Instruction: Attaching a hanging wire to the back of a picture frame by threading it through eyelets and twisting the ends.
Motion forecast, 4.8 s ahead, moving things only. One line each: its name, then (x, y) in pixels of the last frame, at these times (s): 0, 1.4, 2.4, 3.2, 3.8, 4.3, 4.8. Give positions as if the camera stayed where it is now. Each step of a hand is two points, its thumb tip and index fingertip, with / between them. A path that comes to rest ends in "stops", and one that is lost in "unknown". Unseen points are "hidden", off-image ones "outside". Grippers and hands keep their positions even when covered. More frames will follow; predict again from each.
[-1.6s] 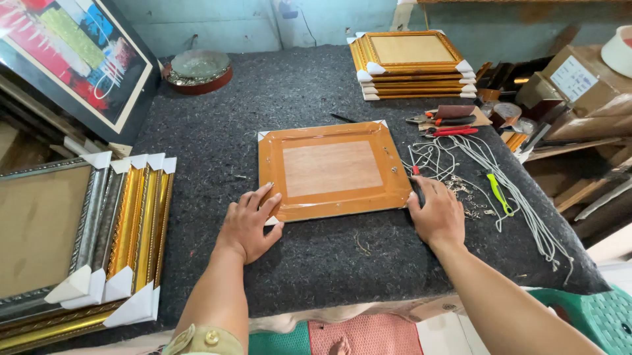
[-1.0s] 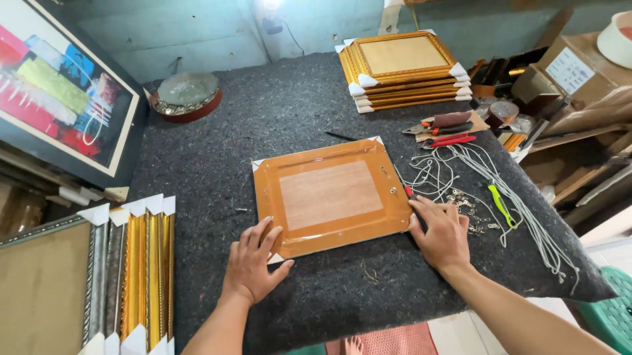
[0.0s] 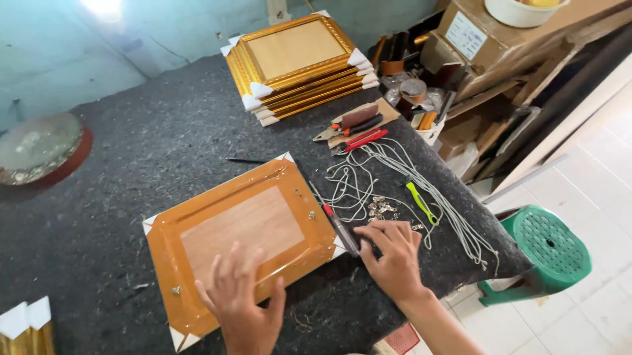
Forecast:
grey-white hanging cord: hidden (322, 196) (284, 262) (272, 295) outside outside outside
left hand: (282, 278)/(262, 253) (228, 205)/(237, 221) (151, 241)/(193, 232) (263, 319)/(253, 316) (151, 311)/(179, 289) (133, 331)/(143, 320) (127, 330)/(122, 328)
right hand: (363, 241)/(356, 233) (406, 182)/(400, 178) (434, 174)/(421, 178) (276, 229)/(266, 239) (176, 297)/(171, 309) (149, 332)/(143, 338) (157, 341)/(161, 353)

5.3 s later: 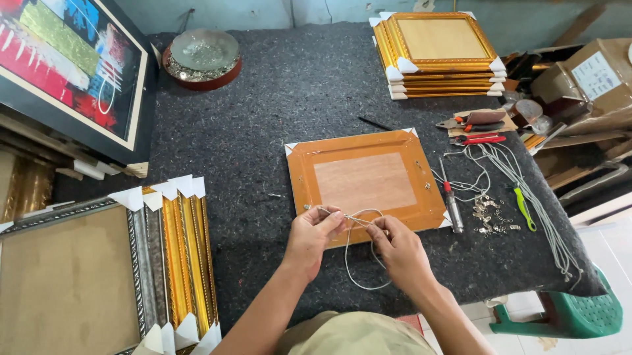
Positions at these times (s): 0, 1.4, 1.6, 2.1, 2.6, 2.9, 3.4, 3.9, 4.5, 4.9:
left hand: (341, 215)/(338, 212) (345, 209)/(344, 204) (360, 214)/(358, 208) (351, 210)/(346, 209) (342, 206)/(346, 207) (341, 207)/(340, 215) (350, 214)/(348, 208) (328, 207)/(319, 220) (302, 209)/(305, 202) (303, 211)/(305, 202)
right hand: (371, 227)/(373, 238) (381, 238)/(369, 213) (380, 223)/(363, 189) (351, 214)/(348, 217) (348, 213)/(346, 214) (345, 216)/(344, 218) (350, 215)/(348, 219) (335, 221)/(334, 223) (329, 197)/(329, 200) (325, 195)/(323, 199)

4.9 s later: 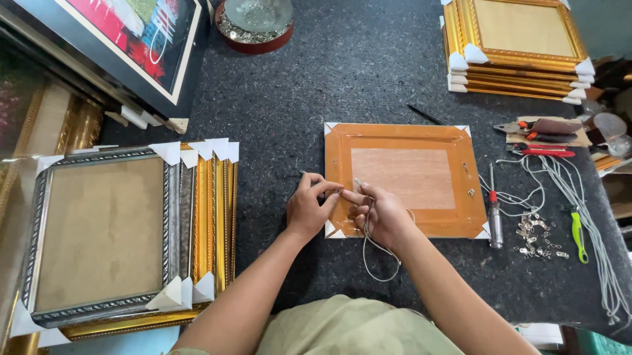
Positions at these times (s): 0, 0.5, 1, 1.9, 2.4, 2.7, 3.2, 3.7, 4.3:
grey-white hanging cord: (375, 245) (379, 242) (380, 238) (390, 238) (390, 240) (391, 240) (391, 237) (397, 227) (396, 224)
left hand: (335, 197)/(339, 189) (336, 197)/(340, 190) (335, 198)/(339, 189) (334, 198)/(337, 189) (334, 198)/(337, 192) (334, 196)/(335, 193) (329, 200)/(330, 198) (329, 202)/(329, 197) (335, 196)/(333, 193)
right hand: (361, 186)/(359, 189) (350, 185)/(351, 190) (350, 196)/(351, 195) (347, 197)/(348, 193) (343, 198)/(343, 193) (351, 192)/(348, 187) (341, 199)/(344, 190) (343, 201)/(341, 197) (339, 202)/(341, 191)

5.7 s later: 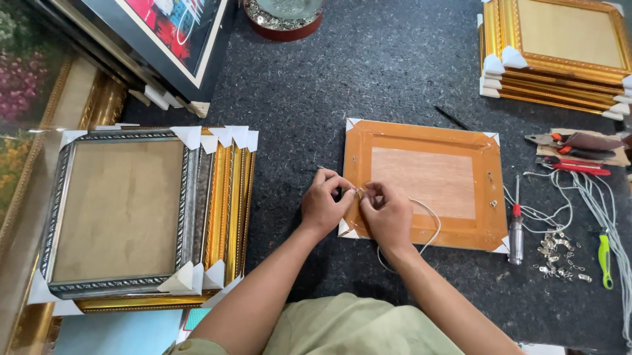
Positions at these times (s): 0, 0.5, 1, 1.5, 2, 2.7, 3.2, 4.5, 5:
grey-white hanging cord: (417, 232) (418, 231) (418, 231) (417, 230) (416, 230) (416, 230) (415, 229) (380, 226) (386, 217)
left hand: (351, 193)/(351, 189) (357, 199)/(350, 192) (352, 198)/(348, 195) (352, 199)/(348, 195) (353, 199)/(348, 196) (353, 190)/(355, 187) (349, 186)/(350, 185) (350, 196)/(348, 183) (335, 196)/(334, 194)
right hand: (366, 198)/(367, 188) (368, 199)/(371, 185) (362, 195)/(364, 191) (360, 195)/(362, 194) (361, 194)/(363, 192) (359, 194)/(360, 191) (361, 198)/(361, 187) (380, 193)/(375, 180) (438, 200)/(434, 191)

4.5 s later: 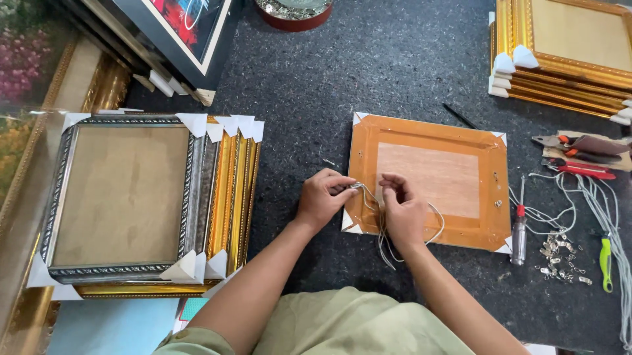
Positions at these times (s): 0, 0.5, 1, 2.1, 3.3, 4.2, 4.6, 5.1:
grey-white hanging cord: (385, 222) (392, 213) (384, 215) (378, 188) (522, 173) (525, 197) (515, 207) (521, 220)
left hand: (355, 191)/(354, 178) (341, 190)/(340, 188) (359, 181)/(362, 181) (363, 182)/(348, 171) (360, 188)/(371, 185) (367, 187)/(368, 179) (363, 188)/(348, 181) (370, 185)/(371, 168)
right hand: (387, 189)/(382, 176) (444, 198)/(441, 189) (417, 195)/(423, 207) (408, 187)/(411, 160) outside outside outside outside

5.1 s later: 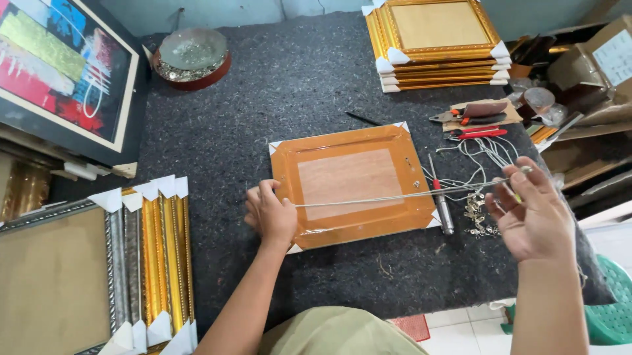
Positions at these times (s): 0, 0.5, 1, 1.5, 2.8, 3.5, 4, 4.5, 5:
grey-white hanging cord: (405, 196) (379, 204) (370, 197) (364, 197) stops
left hand: (282, 204)/(277, 189) (468, 180)/(450, 188) (446, 193)/(444, 187) (412, 178)/(412, 176) (424, 180)/(426, 178) (422, 179)/(424, 178) (423, 183)/(422, 181) (419, 183)/(414, 183) (420, 183)/(416, 183)
right hand: (515, 176)/(521, 163) (451, 198)/(448, 192) (453, 190)/(450, 202) (445, 175)/(443, 178) (430, 185)/(427, 172) (428, 182)/(425, 172) (432, 173)/(436, 188) (431, 180)/(430, 175) (430, 181)/(429, 177)

